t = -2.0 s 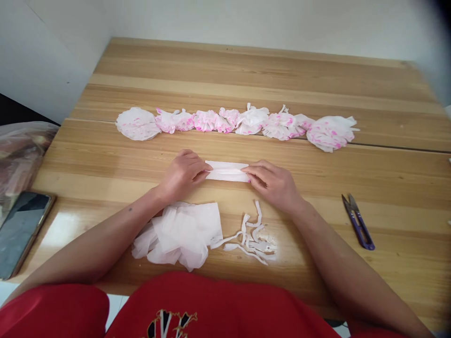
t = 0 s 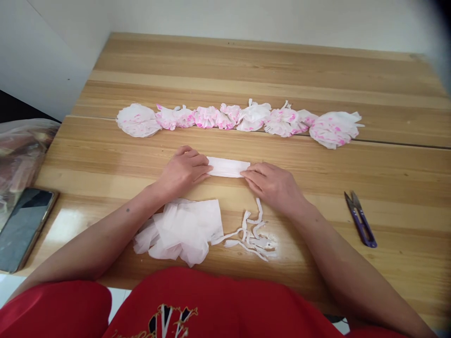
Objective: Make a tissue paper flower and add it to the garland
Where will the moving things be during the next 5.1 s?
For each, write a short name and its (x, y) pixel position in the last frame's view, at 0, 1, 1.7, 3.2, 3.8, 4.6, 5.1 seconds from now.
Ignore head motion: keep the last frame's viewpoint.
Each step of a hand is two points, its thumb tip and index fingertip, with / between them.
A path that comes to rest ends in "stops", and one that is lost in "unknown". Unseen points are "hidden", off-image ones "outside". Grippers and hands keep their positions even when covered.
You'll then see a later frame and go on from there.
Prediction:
white folded tissue paper: (228, 167) (229, 164) (228, 176) (228, 164) (232, 158) (228, 169) (227, 166)
left hand: (210, 173)/(210, 172) (209, 162)/(211, 165) (211, 178)/(210, 182) (208, 160)/(210, 162) (205, 157)/(208, 160) (208, 170)/(208, 174) (206, 166)/(208, 169)
right hand: (248, 176)/(242, 178) (256, 169)/(245, 164) (250, 183)/(245, 185) (253, 166)/(241, 162) (258, 165)/(248, 160) (249, 174)/(242, 174) (250, 170)/(242, 168)

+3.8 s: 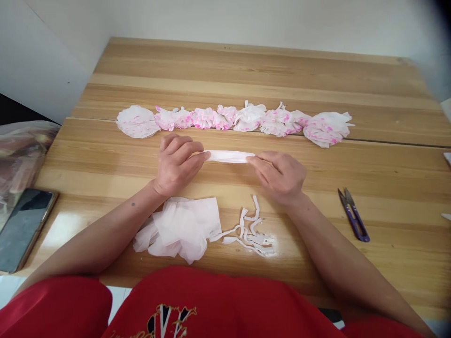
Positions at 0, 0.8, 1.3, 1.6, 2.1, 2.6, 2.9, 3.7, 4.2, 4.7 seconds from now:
white folded tissue paper: (229, 157) (225, 168) (224, 165) (225, 169) (225, 163) (225, 162) (225, 169) (226, 168) (225, 165) (226, 173)
left hand: (202, 157)/(205, 160) (205, 169)/(206, 173) (204, 165)/(205, 168) (205, 169)/(205, 173) (204, 160)/(206, 162) (204, 158)/(205, 160) (203, 169)/(205, 172) (201, 165)/(204, 168) (201, 163)/(204, 166) (201, 174)/(205, 178)
right hand: (253, 164)/(244, 159) (246, 173)/(238, 173) (246, 169)/(238, 167) (246, 174)/(240, 173) (247, 165)/(240, 162) (246, 162)/(239, 160) (249, 175)/(241, 174) (249, 170)/(243, 170) (248, 167)/(241, 166) (249, 179)/(242, 181)

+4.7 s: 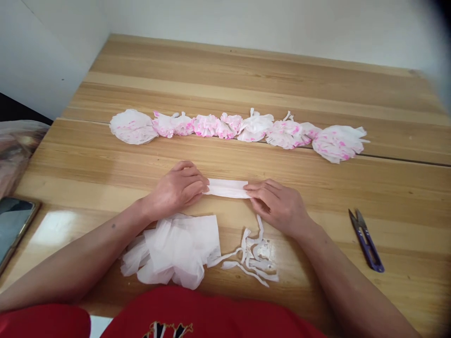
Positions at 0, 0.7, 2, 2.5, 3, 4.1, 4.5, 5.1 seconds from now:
left hand: (201, 188)/(204, 193) (200, 179)/(203, 184) (202, 185)/(205, 187) (200, 181)/(203, 182) (201, 184)/(203, 186) stops
right hand: (253, 196)/(245, 199) (252, 187)/(246, 187) (252, 191)/(245, 189) (252, 187)/(247, 186) (254, 188)/(249, 190) (250, 191)/(245, 190) (247, 195)/(241, 189) (248, 191)/(241, 190)

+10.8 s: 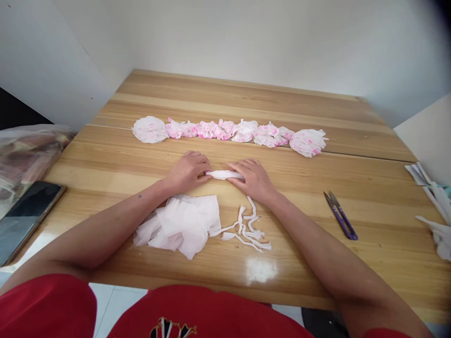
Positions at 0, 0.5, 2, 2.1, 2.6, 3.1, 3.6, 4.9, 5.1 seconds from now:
left hand: (211, 175)/(210, 173) (217, 181)/(221, 167) (214, 166)/(220, 165) (214, 166)/(221, 164) (221, 170)/(230, 161) stops

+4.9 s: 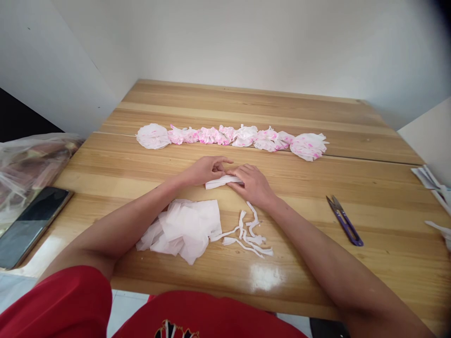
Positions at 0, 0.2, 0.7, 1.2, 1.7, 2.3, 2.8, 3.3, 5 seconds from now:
white folded tissue paper: (223, 181) (223, 181) (223, 181) (223, 181) (227, 180) (230, 179) (230, 179) (232, 180) (226, 179)
left hand: (225, 174)/(232, 164) (224, 174)/(233, 164) (224, 173)/(232, 164) (224, 172)/(232, 163) (226, 180)/(226, 176) stops
right hand: (227, 183)/(226, 175) (228, 183)/(227, 176) (227, 182)/(226, 178) (227, 182)/(226, 178) (228, 182)/(229, 179) (239, 187)/(234, 169) (243, 184)/(240, 174) (232, 185)/(232, 177) (232, 181)/(231, 179)

